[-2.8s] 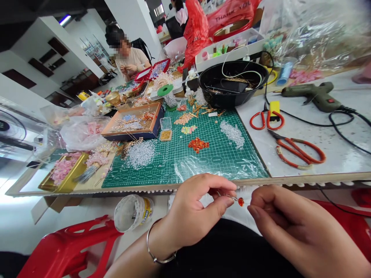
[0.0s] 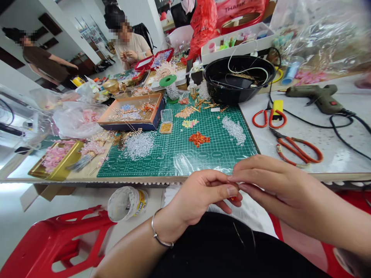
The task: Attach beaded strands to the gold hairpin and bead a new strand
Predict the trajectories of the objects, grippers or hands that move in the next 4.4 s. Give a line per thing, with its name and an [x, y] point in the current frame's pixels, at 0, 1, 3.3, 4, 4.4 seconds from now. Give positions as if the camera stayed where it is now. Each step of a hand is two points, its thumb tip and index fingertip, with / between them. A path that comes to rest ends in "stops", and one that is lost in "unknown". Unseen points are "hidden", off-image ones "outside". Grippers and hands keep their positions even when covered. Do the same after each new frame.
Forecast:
wire strand with orange and clear beads: [234, 196] [231, 198] [263, 214] [256, 196] [265, 192]
left hand: [244, 191]/[239, 190] [240, 189]/[235, 190] [236, 183]/[234, 186] [238, 137]/[237, 145] [247, 171]/[241, 172]
right hand: [245, 185]/[233, 185] [249, 196]/[241, 199] unknown

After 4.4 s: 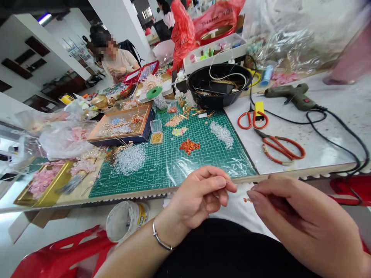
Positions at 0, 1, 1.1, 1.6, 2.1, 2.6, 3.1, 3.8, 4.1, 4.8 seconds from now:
wire strand with orange and clear beads: [247, 200] [235, 201] [234, 202] [250, 199] [266, 204] [245, 192] [234, 196] [233, 196] [232, 196] hidden
left hand: [228, 180]/[225, 181] [226, 187]/[228, 190] [226, 190]/[231, 191] [227, 148]/[226, 153] [237, 155]/[237, 160] [234, 177]/[234, 178] [223, 187]/[230, 184] [187, 155]/[191, 155] [189, 155]/[193, 158] [223, 181]/[216, 180]
right hand: [253, 195]/[254, 200] [238, 198]/[239, 201] [236, 197]/[233, 191] [260, 181]/[258, 185] [258, 179]/[261, 182] [252, 189]/[255, 193] [237, 193]/[236, 193] [230, 186]/[233, 193] [230, 186]/[235, 193] [241, 190]/[243, 198]

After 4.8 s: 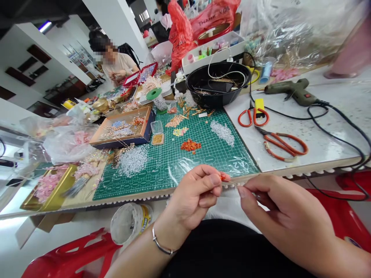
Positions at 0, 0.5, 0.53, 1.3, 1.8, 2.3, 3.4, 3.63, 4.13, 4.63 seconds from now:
wire strand with orange and clear beads: hidden hidden hidden hidden [218, 186] hidden [244, 192] [240, 190] [239, 192] [230, 199]
small orange bead: [223, 177] [228, 184] [228, 184] hidden hidden hidden hidden hidden hidden hidden
left hand: [225, 179]/[218, 179] [229, 186]/[227, 185] [228, 185]/[228, 185] [214, 179]/[216, 181] [162, 137]/[160, 136] [165, 135]/[165, 137] [235, 191]/[227, 190] [234, 190]/[227, 189] [234, 195]/[227, 191] [225, 199]/[230, 196]
right hand: [243, 188]/[246, 196] [232, 189]/[232, 194] [231, 189]/[231, 194] [216, 179]/[218, 184] [221, 184]/[222, 191] [228, 188]/[232, 197] [246, 198]/[252, 217] [245, 197]/[250, 215] [239, 197]/[244, 212] [237, 191]/[225, 196]

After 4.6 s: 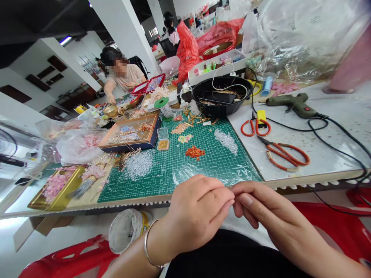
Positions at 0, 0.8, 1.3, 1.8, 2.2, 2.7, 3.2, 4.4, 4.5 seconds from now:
wire strand with orange and clear beads: [234, 203] [221, 213] [214, 201] [217, 204] [216, 204] [214, 205] [217, 209] [229, 198] [229, 199]
left hand: [229, 202]/[234, 200] [249, 226]/[249, 218] [233, 209]/[232, 203] [236, 214]/[227, 203] [235, 213]/[226, 202] [231, 215]/[231, 207] [232, 216]/[231, 205] [227, 196]/[219, 190] [226, 196]/[218, 189]
right hand: [240, 195]/[229, 200] [279, 189]/[278, 201] unknown

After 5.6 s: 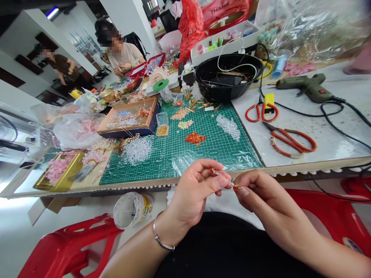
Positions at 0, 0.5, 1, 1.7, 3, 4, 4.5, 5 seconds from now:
wire strand with orange and clear beads: [230, 182] [224, 183] [221, 184] [227, 198] [228, 197] [223, 192] [226, 187] [223, 185]
left hand: [230, 179]/[221, 170] [226, 178]/[219, 170] [227, 181]/[219, 171] [238, 201]/[228, 177] [241, 202]/[225, 184] [231, 203]/[227, 177] [230, 201]/[232, 183] [224, 185]/[224, 170]
right hand: [238, 186]/[239, 195] [233, 193]/[244, 204] [238, 201]/[234, 205] [234, 190]/[238, 195] [237, 177]/[235, 180] unknown

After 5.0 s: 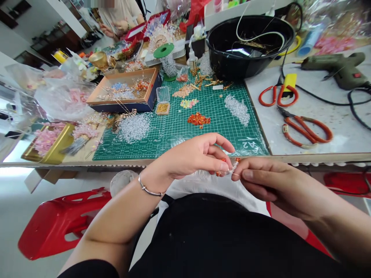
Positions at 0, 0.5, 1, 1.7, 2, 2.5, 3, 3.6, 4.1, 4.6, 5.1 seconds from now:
wire strand with orange and clear beads: [230, 168] [240, 177] [236, 174] [255, 166] [254, 169] [253, 164] [254, 168] [252, 170] [257, 156] [261, 155] [266, 170]
left hand: [234, 169]/[234, 152] [244, 179]/[246, 163] [242, 175]/[242, 160] [247, 179]/[251, 170] [255, 169]/[246, 176] [250, 169]/[245, 176] [250, 170]/[249, 175] [232, 165]/[233, 172] [260, 194]/[257, 187] [253, 190]/[253, 194] [221, 170]/[223, 173]
right hand: [241, 168]/[232, 180] [238, 184]/[237, 185] [246, 181]/[242, 191] [258, 172]/[255, 178] [262, 174]/[254, 177] [258, 172]/[257, 182] [264, 170]/[251, 167] [253, 172]/[254, 168] [261, 157]/[263, 155] [268, 150]/[271, 154] [271, 170]/[268, 169]

